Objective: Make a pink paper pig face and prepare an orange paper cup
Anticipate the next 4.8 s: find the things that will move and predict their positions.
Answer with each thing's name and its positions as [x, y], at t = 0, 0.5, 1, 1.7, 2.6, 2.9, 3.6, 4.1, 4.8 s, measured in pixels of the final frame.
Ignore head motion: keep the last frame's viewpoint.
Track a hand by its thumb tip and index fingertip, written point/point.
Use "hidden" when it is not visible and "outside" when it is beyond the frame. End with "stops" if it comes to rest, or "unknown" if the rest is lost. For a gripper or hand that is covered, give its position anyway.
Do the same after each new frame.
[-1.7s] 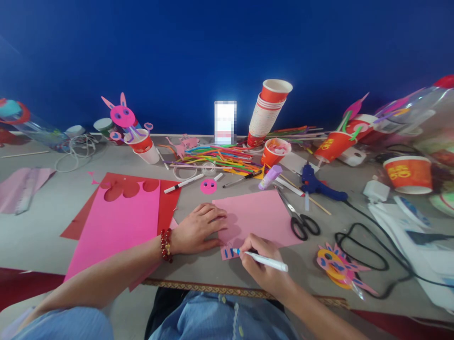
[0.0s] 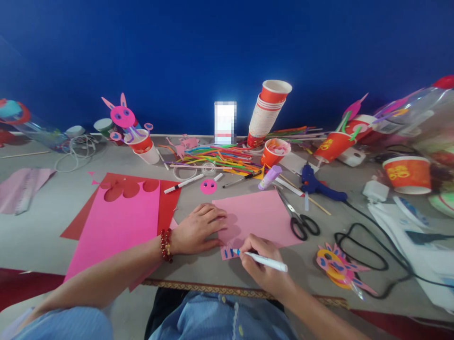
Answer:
white marker with blue tip: [260, 259] [262, 260] [266, 256] [255, 263] [274, 249] [276, 246] [281, 241] [282, 244] [272, 250]
white marker cap: [218, 177] [218, 177] [218, 177] [218, 177] [218, 177] [218, 177] [222, 176] [234, 223] [230, 223]
left hand: [224, 243]/[229, 227] [224, 244]/[229, 227] [224, 244]/[229, 227] [223, 243]/[229, 227] [192, 183]/[197, 183] [196, 176]/[195, 175] [221, 179]/[221, 178] [233, 223]/[234, 221] [238, 224]/[231, 223]
right hand: [243, 250]/[245, 258] [246, 251]/[246, 259] [250, 250]/[250, 258] [237, 253]/[239, 260] [256, 239]/[256, 243] [259, 236]/[260, 241] [268, 229]/[264, 235] [269, 237]/[266, 239] [257, 242]/[252, 244]

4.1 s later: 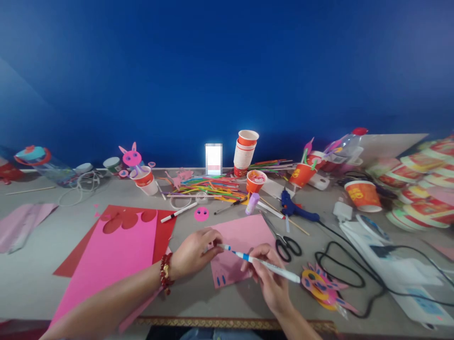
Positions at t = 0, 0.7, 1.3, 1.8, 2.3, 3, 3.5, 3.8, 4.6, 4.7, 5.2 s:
white marker with blue tip: [265, 264] [255, 271] [270, 286] [234, 223] [226, 215] [217, 206] stops
white marker cap: [222, 246] [219, 246] [235, 271] [208, 220] [205, 216] [202, 211] [202, 211] [202, 211] hidden hidden hidden
light pink paper sheet: [243, 246] [243, 246] [243, 246] [243, 246] [243, 246] [239, 248] [241, 249] [218, 261] [205, 217] [204, 221] [214, 241]
black-handled scissors: [282, 240] [282, 240] [282, 240] [282, 240] [282, 240] [282, 240] [283, 243] [295, 247] [247, 224] [253, 223] [256, 226]
left hand: [222, 247]/[223, 245] [225, 245]/[220, 247] [239, 264]/[240, 280] [208, 222]/[210, 229] [203, 203]/[205, 198] [217, 247]/[215, 230] [210, 237]/[214, 234] [189, 235]/[189, 236] [190, 209]/[182, 197] stops
right hand: [252, 257]/[251, 260] [242, 263]/[239, 265] unknown

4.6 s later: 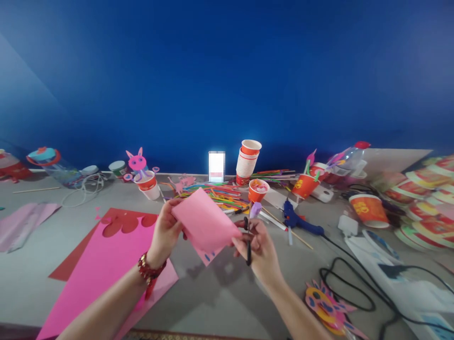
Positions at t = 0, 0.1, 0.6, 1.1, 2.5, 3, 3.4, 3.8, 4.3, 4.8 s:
light pink paper sheet: [206, 224] [205, 228] [214, 249] [215, 230] [200, 230] [205, 223] stops
black-handled scissors: [248, 233] [254, 232] [257, 235] [258, 240] [229, 264] [221, 268] [224, 268] stops
left hand: [192, 215]/[184, 202] [190, 215]/[182, 201] [192, 216]/[185, 200] [192, 215]/[188, 201] [196, 238]/[196, 233] [202, 230]/[203, 231] [203, 233]/[204, 232] stops
right hand: [233, 239]/[241, 227] [239, 238]/[243, 226] [239, 239]/[247, 231] [238, 239]/[248, 234] [226, 280]/[221, 280] [217, 276]/[216, 282] [224, 279]/[219, 292] [222, 275]/[222, 294] stops

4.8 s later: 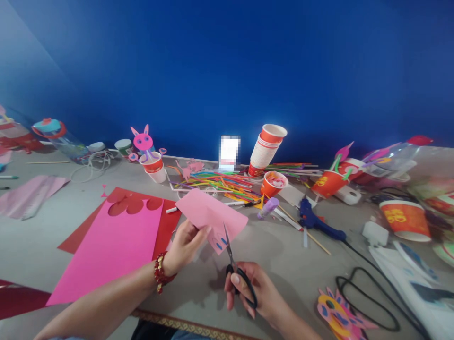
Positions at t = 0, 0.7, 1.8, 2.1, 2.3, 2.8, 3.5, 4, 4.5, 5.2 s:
light pink paper sheet: [214, 217] [214, 217] [214, 218] [215, 218] [215, 218] [215, 218] [216, 217] [218, 217] [221, 217] [224, 217]
black-handled scissors: [232, 262] [232, 262] [231, 265] [231, 267] [230, 267] [230, 268] stops
left hand: [211, 226]/[211, 227] [210, 225]/[210, 227] [210, 226]/[209, 227] [209, 227]/[209, 227] [209, 226]/[210, 226] [208, 227]/[210, 224] [208, 227]/[210, 222] [208, 227]/[211, 220] [208, 227]/[212, 218] [209, 226]/[213, 212]
right hand: [229, 272]/[227, 290] [226, 276]/[229, 293] [226, 282]/[233, 298] [227, 283]/[233, 298] [225, 284]/[234, 299] [226, 283]/[235, 298] [224, 286]/[236, 299] [225, 286]/[236, 301] [223, 288]/[237, 301] [221, 290]/[238, 303]

